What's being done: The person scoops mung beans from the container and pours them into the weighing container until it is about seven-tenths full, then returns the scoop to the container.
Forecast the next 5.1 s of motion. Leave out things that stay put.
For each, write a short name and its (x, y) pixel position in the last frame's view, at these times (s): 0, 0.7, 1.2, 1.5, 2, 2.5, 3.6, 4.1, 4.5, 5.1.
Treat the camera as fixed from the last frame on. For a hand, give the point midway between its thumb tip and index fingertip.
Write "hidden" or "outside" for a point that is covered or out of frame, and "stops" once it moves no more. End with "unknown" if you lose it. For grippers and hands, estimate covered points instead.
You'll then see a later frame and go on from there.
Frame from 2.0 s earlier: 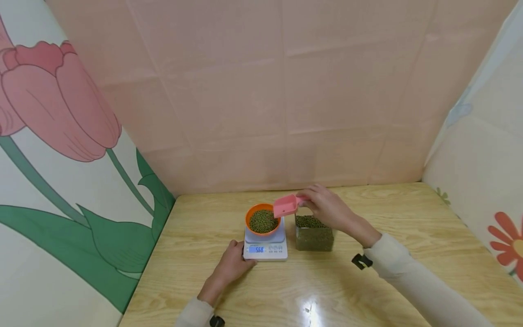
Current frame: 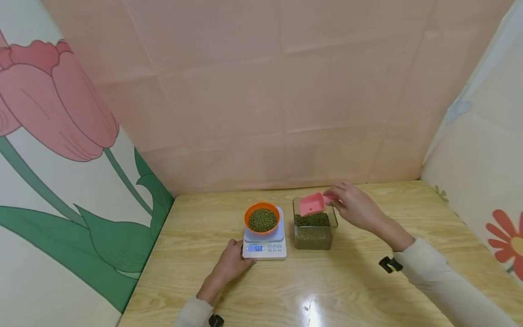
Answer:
pink plastic scoop: (314, 203) (317, 215) (316, 219) (314, 221) (313, 221) (310, 222) (308, 221) (309, 220) (310, 217) (311, 216)
right hand: (336, 199) (338, 210) (336, 214) (334, 216) (331, 217) (326, 218) (325, 217) (326, 216) (327, 214) (329, 212)

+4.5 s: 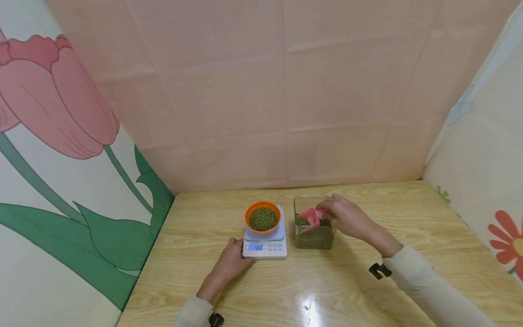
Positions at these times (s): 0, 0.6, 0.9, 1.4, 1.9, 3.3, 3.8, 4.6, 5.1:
pink plastic scoop: (311, 217) (312, 216) (313, 215) (314, 213) (315, 213) (314, 204) (306, 202) (296, 199) (288, 199)
right hand: (329, 214) (330, 212) (332, 212) (335, 211) (337, 209) (338, 202) (329, 199) (317, 195) (309, 196)

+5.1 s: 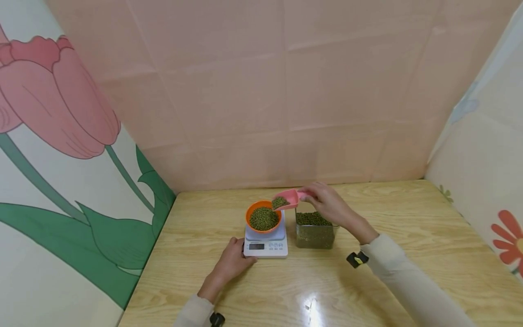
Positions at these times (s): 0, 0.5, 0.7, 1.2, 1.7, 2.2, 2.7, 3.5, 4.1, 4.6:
pink plastic scoop: (288, 199) (283, 201) (282, 202) (282, 202) (281, 204) (281, 204) (286, 203) (303, 198) (311, 200) (317, 211)
right hand: (310, 196) (303, 198) (303, 198) (302, 198) (300, 200) (299, 200) (306, 198) (325, 195) (334, 196) (336, 207)

